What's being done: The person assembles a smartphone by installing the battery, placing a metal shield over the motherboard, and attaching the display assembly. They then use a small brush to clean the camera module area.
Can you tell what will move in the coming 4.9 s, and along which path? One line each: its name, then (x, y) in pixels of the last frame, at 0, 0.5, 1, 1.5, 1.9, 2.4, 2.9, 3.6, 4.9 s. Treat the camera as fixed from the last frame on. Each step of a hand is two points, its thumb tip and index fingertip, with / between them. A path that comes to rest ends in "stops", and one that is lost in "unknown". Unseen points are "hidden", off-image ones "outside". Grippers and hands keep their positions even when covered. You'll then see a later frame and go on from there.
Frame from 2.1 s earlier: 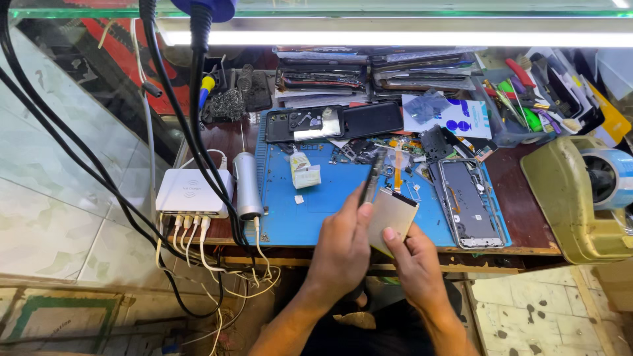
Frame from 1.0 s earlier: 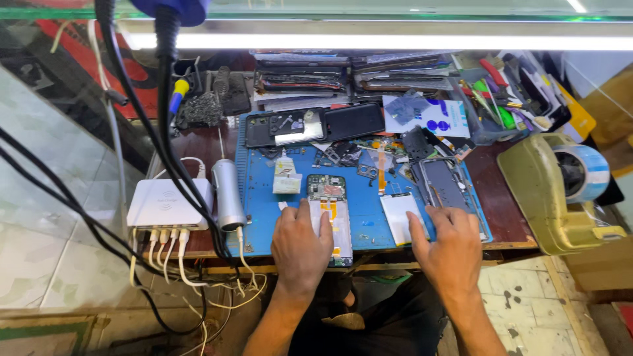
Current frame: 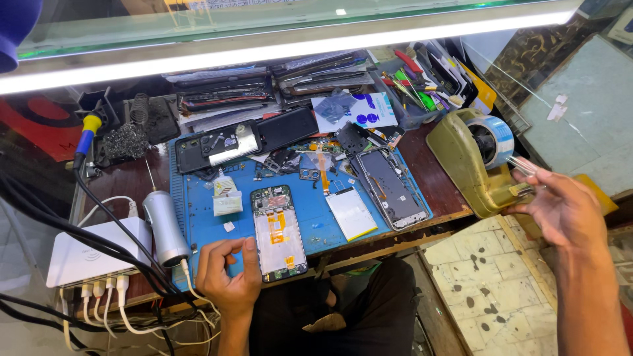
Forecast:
flat silver phone battery: (351, 214) (351, 214) (351, 214) (351, 214) (351, 214) (351, 214) (351, 214) (351, 214) (357, 200)
piece of clear tape: (521, 166) (478, 203) (430, 243) (378, 288) (352, 297) (347, 293) (348, 300) (349, 305) hidden
left hand: (250, 238)/(241, 243) (242, 246)/(236, 254) (242, 268)/(237, 269) (328, 304)/(330, 303) (337, 302)/(340, 304) (331, 303)/(325, 310) (341, 299)/(335, 302) (339, 306)/(334, 307) (289, 288)/(320, 258)
right hand: (548, 174)/(534, 183) (532, 201)/(520, 213) (528, 221)/(526, 220) (385, 304)/(406, 244) (356, 306)/(376, 234) (362, 296)/(356, 271) (365, 310)/(357, 297) (360, 307)/(358, 301) (366, 219)/(372, 215)

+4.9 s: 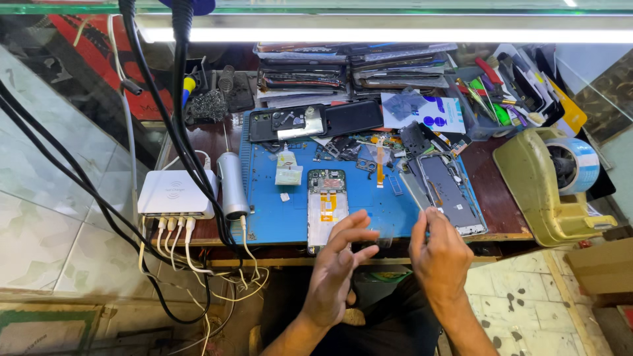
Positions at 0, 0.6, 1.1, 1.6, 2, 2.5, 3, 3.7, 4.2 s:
flat silver phone battery: (414, 196) (386, 205) (388, 211) (385, 220) (387, 227) (387, 237) (384, 240) (405, 244) (423, 228)
piece of clear tape: hidden (393, 211) (395, 218) (395, 230) (394, 235) (390, 242) (387, 242) (408, 234) (423, 229)
left hand: (346, 252)/(374, 236) (326, 229)/(380, 206) (345, 234)/(388, 216) (373, 236)/(374, 222) (373, 239)/(367, 223) (379, 243)/(365, 229) (376, 247)/(363, 230) (359, 245)/(345, 223) (346, 213)/(306, 198)
right hand: (421, 214)/(428, 211) (412, 221)/(422, 205) (410, 222)/(406, 212) (408, 238)/(405, 230) (404, 241)/(402, 232) (402, 241)/(414, 228) (401, 238)/(399, 217) (425, 236)/(414, 224) (453, 228)/(416, 203)

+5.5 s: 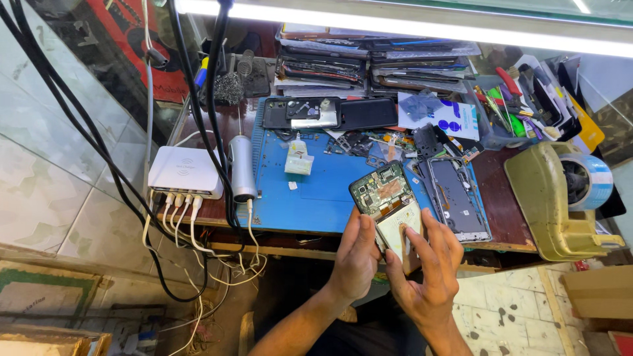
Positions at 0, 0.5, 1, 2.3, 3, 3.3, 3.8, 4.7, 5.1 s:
opened smartphone body with exposed motherboard: (394, 216) (395, 213) (393, 212) (397, 251) (401, 257) (394, 255) (369, 261) (358, 236) (338, 236)
flat silver phone battery: (403, 235) (404, 231) (401, 232) (396, 267) (395, 274) (391, 272) (366, 277) (360, 251) (339, 250)
hollow silver phone frame: (458, 199) (458, 199) (458, 199) (458, 199) (458, 199) (458, 199) (458, 199) (465, 187) (469, 183)
left hand: (363, 215)/(387, 198) (384, 227)/(394, 202) (384, 230)/(393, 212) (403, 257)/(400, 232) (406, 268)/(404, 240) (400, 262)/(396, 235) (375, 261)/(378, 234) (350, 211)/(369, 211) (325, 208)/(346, 208)
right hand: (390, 250)/(412, 229) (392, 248)/(402, 226) (390, 252)/(400, 227) (430, 246)/(428, 220) (426, 256)/(431, 233) (424, 253)/(422, 226) (414, 243)/(418, 223) (457, 216)/(508, 196) (462, 211)/(508, 192)

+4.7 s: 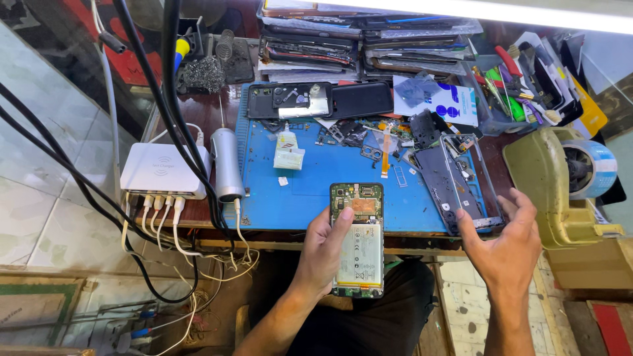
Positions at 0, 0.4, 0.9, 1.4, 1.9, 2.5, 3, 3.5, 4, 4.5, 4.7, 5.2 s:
opened smartphone body with exposed motherboard: (357, 239) (335, 239) (301, 237) (304, 251) (346, 261) (368, 238) (375, 241) (377, 247) (381, 249) (378, 250) stops
flat silver phone battery: (359, 255) (337, 254) (307, 254) (306, 267) (347, 278) (368, 252) (374, 257) (376, 264) (378, 267) (376, 269) stops
hollow silver phone frame: (472, 182) (476, 177) (437, 163) (380, 170) stops
black motherboard shield cover: (425, 129) (425, 129) (425, 129) (425, 129) (424, 127) (431, 181) (383, 213) (380, 217) (385, 221) (382, 225) (382, 228) (380, 232)
left hand: (348, 212)/(369, 210) (321, 210)/(343, 208) (279, 215)/(300, 207) (284, 225)/(306, 218) (338, 237)/(357, 230) (342, 206)/(376, 214) (351, 210)/(377, 223) (363, 214)/(381, 230) (362, 213)/(374, 236) (364, 218)/(376, 234) (362, 220)/(382, 224) (380, 231)/(383, 227)
right hand: (461, 211)/(515, 190) (465, 204)/(515, 185) (434, 200)/(477, 186) (388, 197)/(413, 184) (418, 127)/(417, 94) (430, 180)/(441, 154) (390, 213)/(403, 196) (395, 207)/(403, 199) (407, 206)/(407, 206) (405, 213)/(401, 199) (405, 223)/(402, 219) (396, 220)/(388, 211)

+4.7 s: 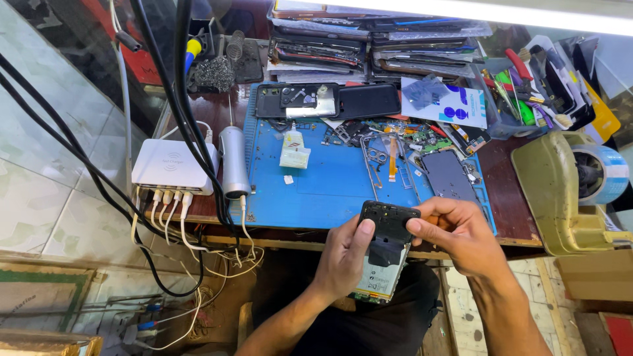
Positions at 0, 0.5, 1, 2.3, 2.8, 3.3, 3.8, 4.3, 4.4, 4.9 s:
opened smartphone body with exposed motherboard: (382, 253) (381, 253) (382, 254) (374, 256) (370, 255) (368, 254) (374, 263) (366, 260) stops
flat silver phone battery: (379, 272) (377, 272) (378, 274) (369, 276) (367, 275) (367, 271) (373, 281) (367, 280) stops
black motherboard shield cover: (388, 229) (386, 234) (385, 240) (379, 232) (374, 229) (371, 232) (376, 249) (368, 236) stops
left hand: (368, 222)/(388, 226) (386, 233)/(389, 229) (385, 238)/(387, 231) (366, 224)/(372, 229) (375, 231)/(377, 223) (374, 235)/(372, 228) (378, 252)/(373, 245) (370, 237)/(373, 231) (360, 233)/(372, 228) (350, 232)/(362, 248)
right hand: (412, 225)/(408, 222) (402, 222)/(394, 213) (411, 234)/(399, 219) (394, 231)/(385, 218) (402, 226)/(390, 226) (394, 225)/(388, 219) (397, 246)/(390, 233) (382, 250)/(395, 216) (381, 259)/(385, 227) (397, 252)/(392, 241)

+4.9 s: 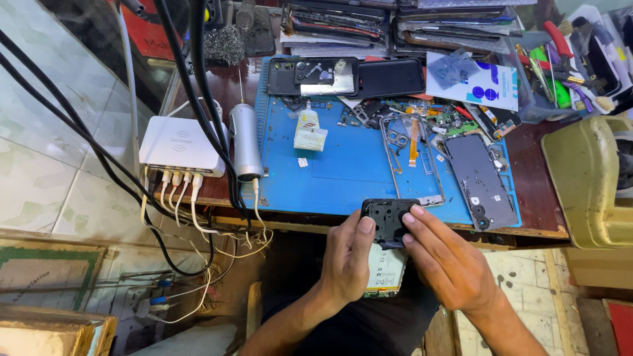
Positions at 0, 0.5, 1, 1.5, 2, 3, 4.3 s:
opened smartphone body with exposed motherboard: (384, 248) (386, 252) (390, 254) (390, 255) (394, 263) stops
flat silver phone battery: (383, 267) (385, 270) (389, 275) (393, 282) (396, 287) (399, 283) (395, 279)
black motherboard shield cover: (389, 221) (391, 228) (396, 241) (394, 252) (397, 251) (403, 243) (401, 236)
left hand: (367, 220)/(377, 235) (369, 228)/(385, 233) (372, 232)/(386, 231) (384, 256)/(376, 217) (391, 249)/(387, 236) (389, 249)/(387, 216) (379, 235)/(384, 221)
right hand: (416, 241)/(412, 230) (416, 249)/(413, 238) (419, 259)/(421, 250) (421, 273)/(422, 262) (418, 271)/(419, 259) (423, 266)/(425, 257) (418, 256)/(419, 249)

